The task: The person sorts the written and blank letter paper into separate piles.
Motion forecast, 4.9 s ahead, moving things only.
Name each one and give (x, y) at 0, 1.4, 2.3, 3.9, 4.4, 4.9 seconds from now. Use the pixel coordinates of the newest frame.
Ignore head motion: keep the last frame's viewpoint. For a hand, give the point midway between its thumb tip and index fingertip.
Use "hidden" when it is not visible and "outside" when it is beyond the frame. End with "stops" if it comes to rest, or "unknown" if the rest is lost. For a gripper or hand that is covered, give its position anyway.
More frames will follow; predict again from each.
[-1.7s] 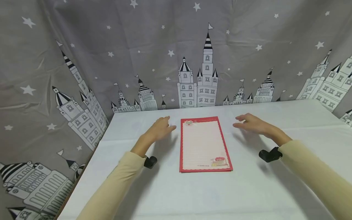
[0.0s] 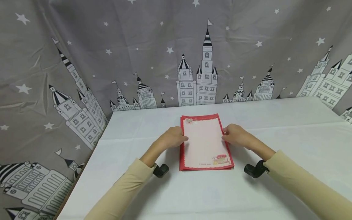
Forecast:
blank red-bordered letter paper: (205, 142) (213, 132) (259, 137) (261, 141) stops
left hand: (177, 141) (188, 137) (232, 147) (235, 153) (235, 152) (232, 149)
right hand: (216, 136) (222, 124) (267, 124) unknown

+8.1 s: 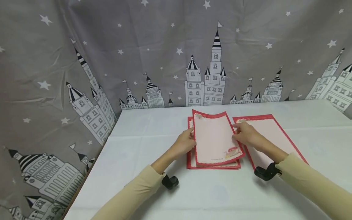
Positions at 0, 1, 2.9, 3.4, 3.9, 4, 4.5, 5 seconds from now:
blank red-bordered letter paper: (216, 139) (206, 135) (270, 139) stops
left hand: (188, 134) (179, 130) (241, 141) unknown
right hand: (226, 131) (216, 129) (283, 130) unknown

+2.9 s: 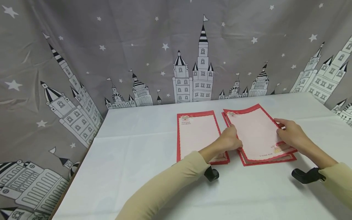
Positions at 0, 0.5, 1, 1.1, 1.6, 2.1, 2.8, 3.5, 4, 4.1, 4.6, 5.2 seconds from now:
written red-bordered letter paper: (200, 136) (200, 136) (200, 136) (200, 136) (200, 136) (200, 136) (201, 135) (203, 122) (199, 121) (197, 122) (170, 130) (149, 138)

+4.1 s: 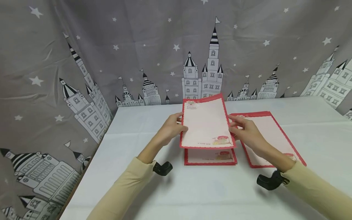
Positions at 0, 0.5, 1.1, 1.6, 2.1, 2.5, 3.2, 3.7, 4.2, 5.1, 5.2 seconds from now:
written red-bordered letter paper: (206, 122) (179, 130) (158, 136) (158, 140) stops
blank red-bordered letter paper: (210, 156) (210, 156) (210, 156) (210, 156) (210, 156) (210, 156) (210, 156) (210, 156) (210, 137) (209, 134) (209, 133)
left hand: (178, 120) (155, 125) (134, 131) (134, 137) (135, 142) (136, 143) (149, 132) (177, 140) (182, 141) (184, 134) (184, 133)
right hand: (221, 121) (193, 129) (171, 137) (173, 148) (171, 150) (172, 150) (198, 134) (224, 135) (221, 136) (220, 129) (220, 128)

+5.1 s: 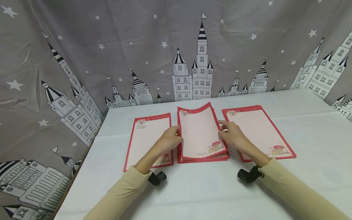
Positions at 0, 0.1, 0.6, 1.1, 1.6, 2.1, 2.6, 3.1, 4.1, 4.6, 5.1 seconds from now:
blank red-bordered letter paper: (200, 131) (200, 130) (202, 121) (206, 121) (224, 125) (250, 128) (262, 129) (258, 133) stops
left hand: (176, 133) (175, 132) (173, 123) (177, 126) (194, 131) (218, 132) (231, 136) (230, 140) (231, 145) (218, 124) (174, 132)
right hand: (211, 126) (211, 125) (215, 117) (219, 115) (237, 119) (263, 123) (273, 123) (268, 129) (269, 133) (240, 128) (216, 134)

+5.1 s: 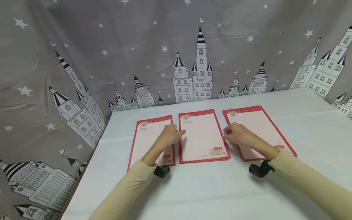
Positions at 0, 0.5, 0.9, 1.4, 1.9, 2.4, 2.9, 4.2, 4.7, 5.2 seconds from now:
written red-bordered letter paper: (202, 135) (199, 134) (199, 135) (201, 132) (201, 127) (203, 123) (198, 125) (147, 134) (150, 141) (151, 142)
left hand: (175, 133) (173, 138) (174, 139) (177, 130) (176, 126) (176, 123) (171, 125) (121, 134) (123, 141) (127, 147)
right hand: (217, 134) (212, 134) (212, 134) (213, 129) (215, 124) (217, 120) (211, 122) (165, 132) (164, 139) (166, 147)

